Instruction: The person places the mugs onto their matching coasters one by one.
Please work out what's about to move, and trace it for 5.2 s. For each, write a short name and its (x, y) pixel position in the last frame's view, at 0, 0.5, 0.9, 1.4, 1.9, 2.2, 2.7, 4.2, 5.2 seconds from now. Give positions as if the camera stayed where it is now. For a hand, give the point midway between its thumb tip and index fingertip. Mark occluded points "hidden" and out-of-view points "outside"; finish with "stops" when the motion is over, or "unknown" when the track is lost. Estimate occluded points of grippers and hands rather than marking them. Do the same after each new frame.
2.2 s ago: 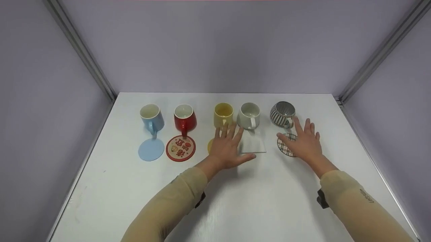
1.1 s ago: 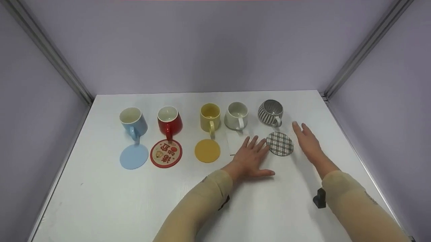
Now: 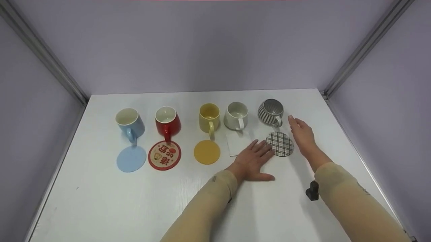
gray and white striped mug: (271, 112) (271, 112) (271, 112) (270, 112) (270, 112) (270, 111) (271, 111) (277, 110) (280, 117)
right hand: (292, 117) (286, 117) (281, 118) (277, 121) (276, 121) (276, 121) (275, 120) (280, 121) (283, 131)

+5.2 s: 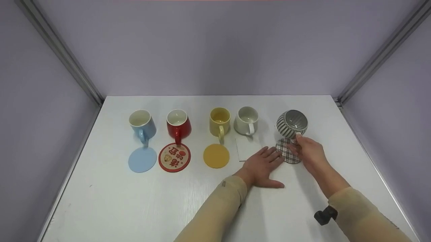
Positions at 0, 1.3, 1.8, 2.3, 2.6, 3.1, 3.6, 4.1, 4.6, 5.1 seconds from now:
gray and white striped mug: (292, 124) (296, 142) (296, 144) stops
right hand: (294, 138) (299, 155) (299, 156) (299, 158) (298, 160) (297, 160) (296, 160) (296, 160) (296, 160) (301, 158)

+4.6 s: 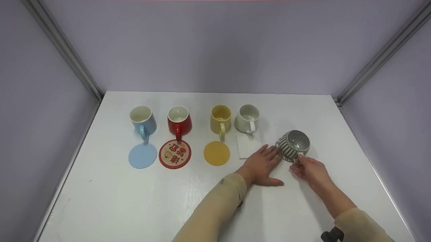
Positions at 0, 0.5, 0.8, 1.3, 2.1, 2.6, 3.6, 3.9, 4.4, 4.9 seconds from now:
left hand: (281, 169) (261, 167) (247, 169) stops
right hand: (296, 159) (301, 157) (308, 155) (316, 133) (272, 121) (261, 125) (253, 126) (251, 126) stops

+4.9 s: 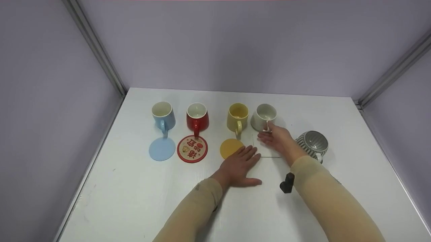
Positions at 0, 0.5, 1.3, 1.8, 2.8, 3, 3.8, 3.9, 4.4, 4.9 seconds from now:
white mug: (264, 117) (264, 117) (265, 117) (265, 117) (267, 117) (267, 118) (272, 121) (272, 122) (274, 124) (274, 128)
right hand: (265, 126) (266, 126) (266, 125) (266, 125) (268, 126) (269, 128) (273, 131) (274, 132) (275, 135) (276, 138)

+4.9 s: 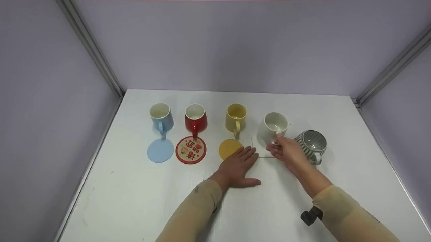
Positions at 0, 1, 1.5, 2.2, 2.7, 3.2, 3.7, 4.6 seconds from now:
white mug: (273, 128) (272, 134) (272, 136) stops
right hand: (275, 138) (274, 146) (273, 148) (272, 150) (272, 151) (272, 151) (272, 151) (278, 150)

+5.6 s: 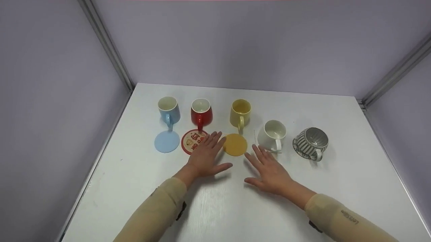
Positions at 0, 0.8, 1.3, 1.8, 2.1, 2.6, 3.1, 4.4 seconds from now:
left hand: (229, 151) (227, 142) (232, 128) (233, 118) (236, 118) (240, 118) (243, 119) (238, 124)

